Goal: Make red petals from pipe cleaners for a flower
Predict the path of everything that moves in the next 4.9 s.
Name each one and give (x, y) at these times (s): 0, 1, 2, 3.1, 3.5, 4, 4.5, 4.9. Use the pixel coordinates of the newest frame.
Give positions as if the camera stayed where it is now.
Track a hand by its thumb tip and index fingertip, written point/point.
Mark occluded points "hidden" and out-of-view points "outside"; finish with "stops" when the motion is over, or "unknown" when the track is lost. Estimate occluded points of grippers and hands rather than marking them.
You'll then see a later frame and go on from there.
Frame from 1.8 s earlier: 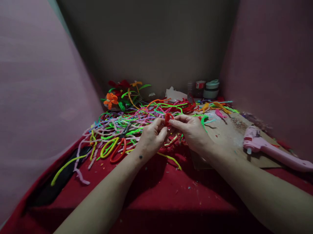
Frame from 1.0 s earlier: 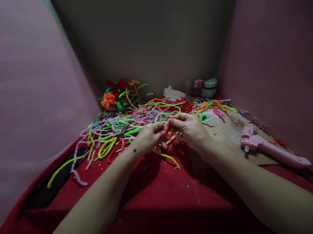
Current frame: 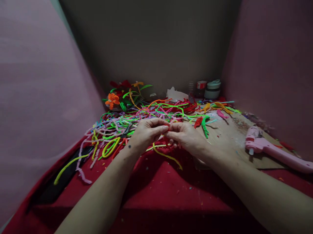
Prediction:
red pipe cleaner petal: (168, 129) (166, 130) (167, 126) (171, 122) stops
left hand: (169, 127)/(169, 126) (166, 129)/(167, 131) (168, 126)/(165, 132) (177, 135)/(174, 137) (171, 126)/(169, 128) (171, 127)/(167, 133) (174, 130)/(171, 129) (172, 128)/(169, 129)
right hand: (164, 133)/(166, 137) (165, 136)/(170, 143) (166, 131)/(173, 136) (169, 125)/(174, 131) stops

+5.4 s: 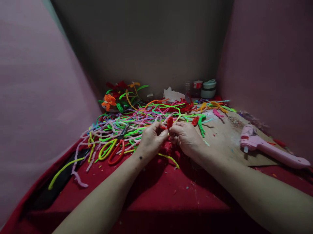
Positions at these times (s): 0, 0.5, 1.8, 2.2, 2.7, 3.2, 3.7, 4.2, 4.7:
left hand: (168, 131)/(167, 132) (166, 132)/(166, 132) (165, 134)/(166, 136) (165, 126)/(166, 131) (165, 133)/(165, 135) (164, 125)/(170, 130) (167, 132)/(167, 138) (169, 130)/(167, 140) (169, 129)/(167, 136)
right hand: (170, 131)/(172, 131) (167, 129)/(169, 128) (165, 130)/(168, 133) (166, 127)/(166, 130) (165, 128)/(169, 132) (164, 126)/(166, 130) (169, 124)/(168, 126) (168, 121)/(172, 127) (171, 117)/(172, 128)

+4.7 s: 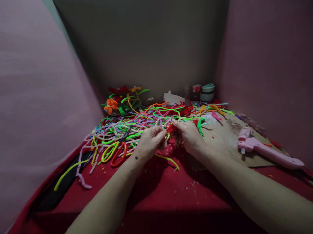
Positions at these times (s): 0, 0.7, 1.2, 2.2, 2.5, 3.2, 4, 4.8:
red pipe cleaner petal: (171, 129) (171, 125) (182, 121) (188, 126) stops
left hand: (169, 131)/(167, 138) (171, 134)/(168, 137) (191, 115)/(187, 119) (155, 144)/(155, 147) (154, 146)/(153, 150) (154, 146)/(149, 151) (141, 141)/(139, 146) (108, 122)/(104, 123)
right hand: (170, 121)/(172, 131) (169, 124)/(171, 131) (148, 175)/(159, 178) (155, 144)/(157, 146) (153, 148)/(158, 152) (153, 149)/(158, 152) (154, 145)/(157, 150) (150, 145)/(161, 158)

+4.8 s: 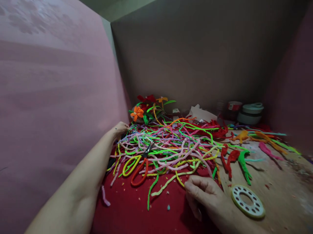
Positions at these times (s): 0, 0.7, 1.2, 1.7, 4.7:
red pipe cleaner: hidden (125, 114) (115, 108) hidden hidden
left hand: (133, 129)/(130, 130) (127, 116)/(125, 116) (119, 110)/(119, 112) (145, 128)/(144, 122) (127, 119)/(127, 120)
right hand: (184, 180)/(193, 200) (180, 192)/(189, 198) (180, 193)/(189, 200) (180, 187)/(190, 206) (179, 189)/(188, 203)

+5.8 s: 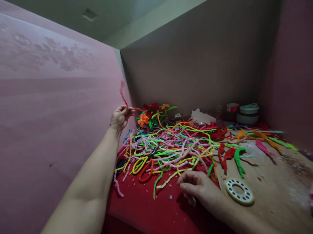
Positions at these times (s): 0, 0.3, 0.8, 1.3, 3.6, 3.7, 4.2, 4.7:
red pipe cleaner: (128, 107) (167, 120) (201, 143) (205, 147) hidden hidden hidden hidden
left hand: (135, 111)/(132, 111) (158, 122)/(158, 121) (189, 145)/(190, 145) (192, 153)/(189, 157) unknown
right hand: (178, 186)/(180, 186) (185, 169)/(181, 166) (222, 135)/(212, 142) (238, 128)/(231, 136) (205, 159)/(199, 157) (201, 161)/(195, 161) (183, 175)/(181, 183) (183, 187)/(176, 188)

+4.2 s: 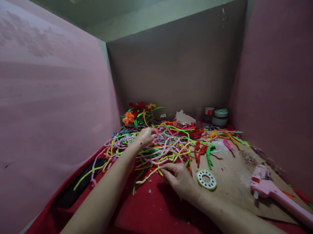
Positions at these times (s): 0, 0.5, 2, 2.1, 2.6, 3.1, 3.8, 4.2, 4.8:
red pipe cleaner: hidden hidden hidden (127, 103) (169, 148) (165, 147) (175, 139) (168, 138) (168, 139)
left hand: (156, 135)/(157, 136) (162, 136)/(161, 139) unknown
right hand: (161, 170)/(159, 178) (161, 181)/(155, 183) (161, 179)/(157, 186) (159, 174)/(156, 182) (188, 139)/(183, 141) (189, 139)/(188, 139) (176, 152)/(179, 160) (178, 151)/(173, 153) (174, 157)/(173, 163)

